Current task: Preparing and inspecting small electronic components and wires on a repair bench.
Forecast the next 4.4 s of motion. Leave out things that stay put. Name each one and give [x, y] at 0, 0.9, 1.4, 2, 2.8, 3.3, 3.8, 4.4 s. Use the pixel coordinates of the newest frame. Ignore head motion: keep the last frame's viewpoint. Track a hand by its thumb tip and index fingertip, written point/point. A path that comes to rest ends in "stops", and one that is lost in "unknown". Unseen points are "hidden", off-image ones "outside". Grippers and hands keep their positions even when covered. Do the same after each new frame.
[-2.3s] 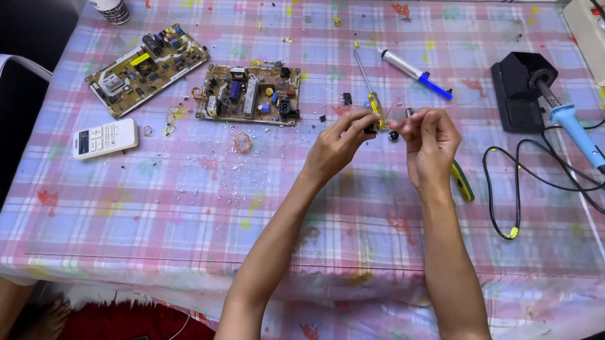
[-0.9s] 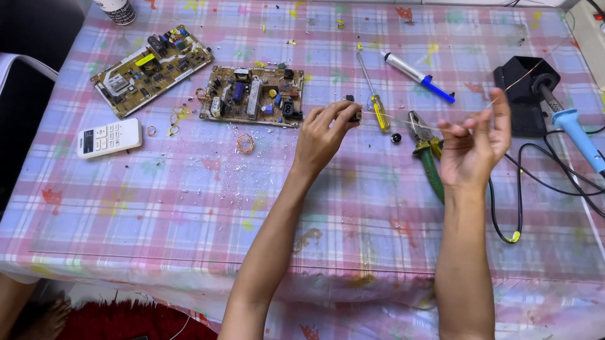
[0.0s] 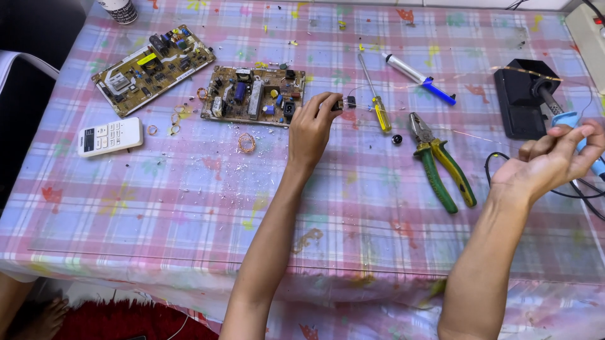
small black transformer coil: [340, 105] [369, 125] [370, 124] [345, 112] [374, 136] [374, 135] [372, 130] [375, 136]
thin copper wire: [539, 76] [419, 118] [391, 120] [425, 109] [388, 131] [388, 131] [405, 103] [404, 110]
left hand: [339, 107]/[338, 96] [374, 125]/[379, 111] [374, 128]/[378, 113] [347, 117]/[348, 103] [382, 141]/[384, 126] [379, 141]/[381, 125] [380, 137]/[375, 119] [377, 142]/[378, 126]
right hand: [591, 128]/[584, 123] [394, 125]/[401, 112] [390, 126]/[386, 115] [469, 113]/[471, 98] [389, 128]/[385, 127] stops

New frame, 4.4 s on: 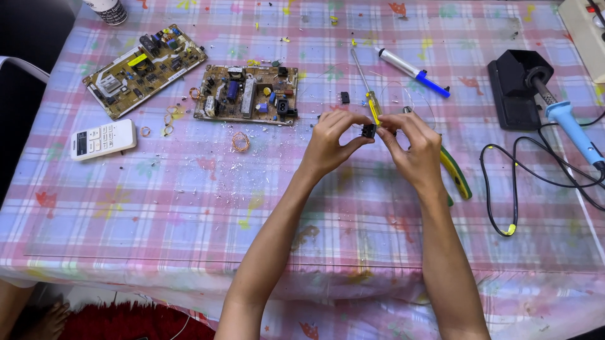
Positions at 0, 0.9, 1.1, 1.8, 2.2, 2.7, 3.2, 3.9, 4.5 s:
small black transformer coil: [369, 131] [364, 126] [363, 126] [368, 128] [384, 125] [385, 133] [383, 135] [391, 132] [397, 131]
thin copper wire: [397, 104] [387, 130] [388, 128] [409, 104] [370, 118] [357, 127] [356, 122] [368, 130] [349, 131]
left hand: [371, 137]/[371, 121] [370, 131]/[366, 115] [369, 131]/[364, 115] [372, 136]/[366, 112] [371, 124]/[366, 109] [332, 100]/[337, 126] [328, 103]/[357, 103] [372, 129]/[360, 121] [305, 98]/[319, 109]
right hand: [379, 126]/[378, 119] [392, 128]/[393, 126] [395, 126]/[393, 126] [368, 146]/[372, 113] [381, 135]/[387, 115] [383, 139]/[385, 124] [382, 141]/[383, 127] [391, 140]/[388, 123] [393, 137]/[401, 122]

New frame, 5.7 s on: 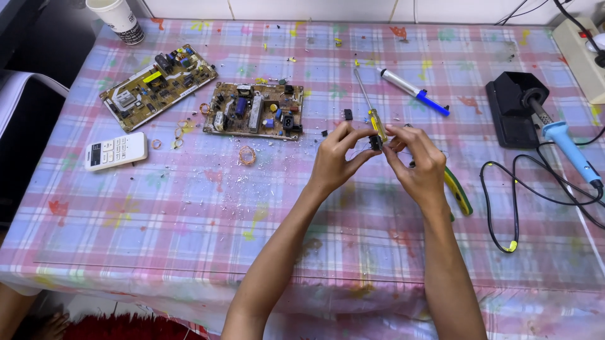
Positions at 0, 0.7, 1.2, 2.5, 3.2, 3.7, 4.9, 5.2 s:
small black transformer coil: [375, 143] [366, 133] [377, 145] [433, 124] [466, 121] [503, 119] [373, 130] [372, 128]
thin copper wire: [383, 142] [397, 122] [385, 139] [399, 94] [371, 117] [401, 121] [367, 187] [369, 188]
left hand: [379, 148]/[379, 128] [367, 135]/[367, 119] [377, 147]/[379, 133] [357, 128]/[373, 116] [286, 117]/[296, 115] [340, 119]/[345, 116] [374, 138]/[372, 116] [372, 137]/[369, 117]
right hand: [387, 142]/[387, 126] [423, 131]/[415, 117] [390, 141]/[387, 140] [425, 126]/[433, 111] [478, 121]/[479, 112] [510, 129]/[520, 112] [395, 131]/[388, 122] [396, 132]/[394, 128]

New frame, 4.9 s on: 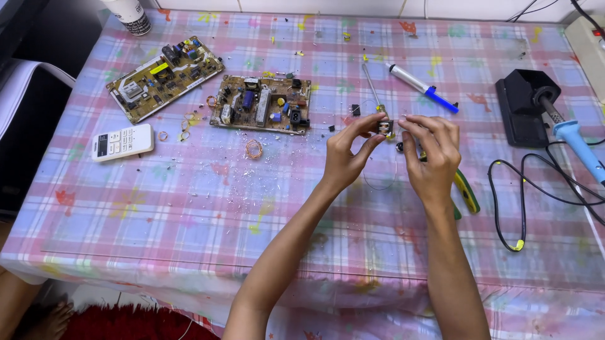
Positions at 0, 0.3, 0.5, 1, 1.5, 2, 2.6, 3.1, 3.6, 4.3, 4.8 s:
small black transformer coil: [384, 127] [382, 125] [383, 125] [388, 136] [389, 138] [400, 131] [398, 132] [423, 121] [431, 119] [425, 125] [411, 128]
thin copper wire: [376, 184] [378, 185] [377, 187] [395, 174] [392, 194] [397, 178] [388, 177] [384, 117] [381, 120] [366, 128] [412, 258]
left hand: [384, 135]/[383, 112] [382, 134]/[380, 114] [384, 136]/[381, 114] [391, 146]/[389, 127] [388, 143]/[388, 125] [377, 136]/[382, 135] [382, 131]/[391, 139] [341, 113]/[356, 130] [303, 103]/[320, 129] [317, 104]/[299, 91] [378, 132]/[382, 125]
right hand: [406, 128]/[400, 119] [406, 129]/[405, 125] [404, 130]/[405, 118] [399, 134]/[398, 131] [402, 140]/[408, 116] [400, 136]/[401, 122] [396, 137]/[398, 121] [426, 125]/[432, 111] [433, 122]/[439, 107] [428, 126]/[430, 117] [409, 135]/[411, 116]

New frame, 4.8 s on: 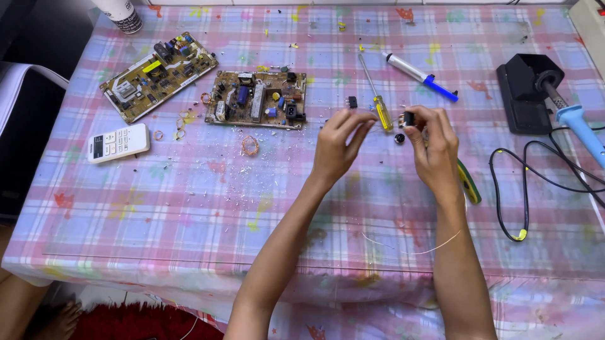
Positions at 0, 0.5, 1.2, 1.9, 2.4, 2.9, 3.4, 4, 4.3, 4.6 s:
small black transformer coil: [407, 119] [483, 103] [409, 116] [489, 96] [449, 102] [385, 129] [368, 113] [372, 126] [376, 130] [380, 133]
thin copper wire: [411, 251] [425, 45] [386, 117] [390, 179] [399, 171] [386, 202] [375, 175] [386, 128] [390, 127] [420, 146]
left hand: [374, 124]/[378, 117] [280, 101]/[281, 86] [365, 121]/[381, 119] [358, 118]/[367, 102] [342, 106]/[348, 94] [384, 136]/[386, 117] [363, 122]/[372, 116] [372, 129]/[378, 116] [380, 133]/[382, 118] [384, 139]/[384, 122]
right hand: [405, 127]/[408, 106] [489, 108]/[490, 96] [409, 122]/[412, 106] [484, 104]/[503, 91] [453, 111]/[460, 88] [397, 133]/[390, 109] [375, 159]/[381, 126] [398, 131]/[391, 127] [400, 126]/[397, 127] [391, 133]/[391, 130]

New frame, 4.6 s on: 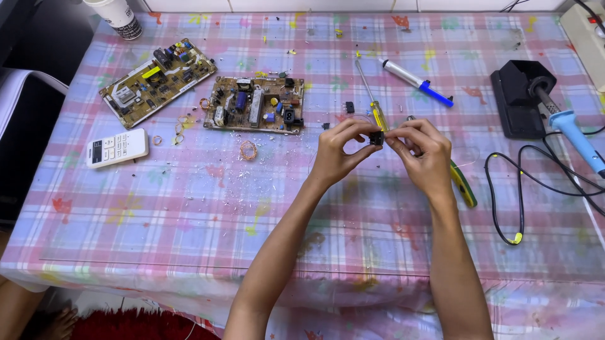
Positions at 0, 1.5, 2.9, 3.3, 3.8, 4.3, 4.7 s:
small black transformer coil: [376, 138] [373, 133] [382, 135] [385, 135] [391, 131] [410, 121] [394, 130]
thin copper wire: [416, 151] [389, 131] [386, 139] [381, 138] [382, 136] [387, 125] [354, 123]
left hand: [381, 143]/[380, 127] [377, 138]/[375, 119] [383, 140]/[376, 140] [384, 136]/[383, 139] [379, 136]/[383, 145] [362, 120]/[376, 125] [300, 103]/[317, 95]
right hand: [387, 138]/[387, 135] [394, 135]/[393, 126] [380, 143]/[381, 127] [382, 141]/[383, 126] [388, 137]/[394, 119] [405, 127]/[415, 111] [396, 135]/[398, 121]

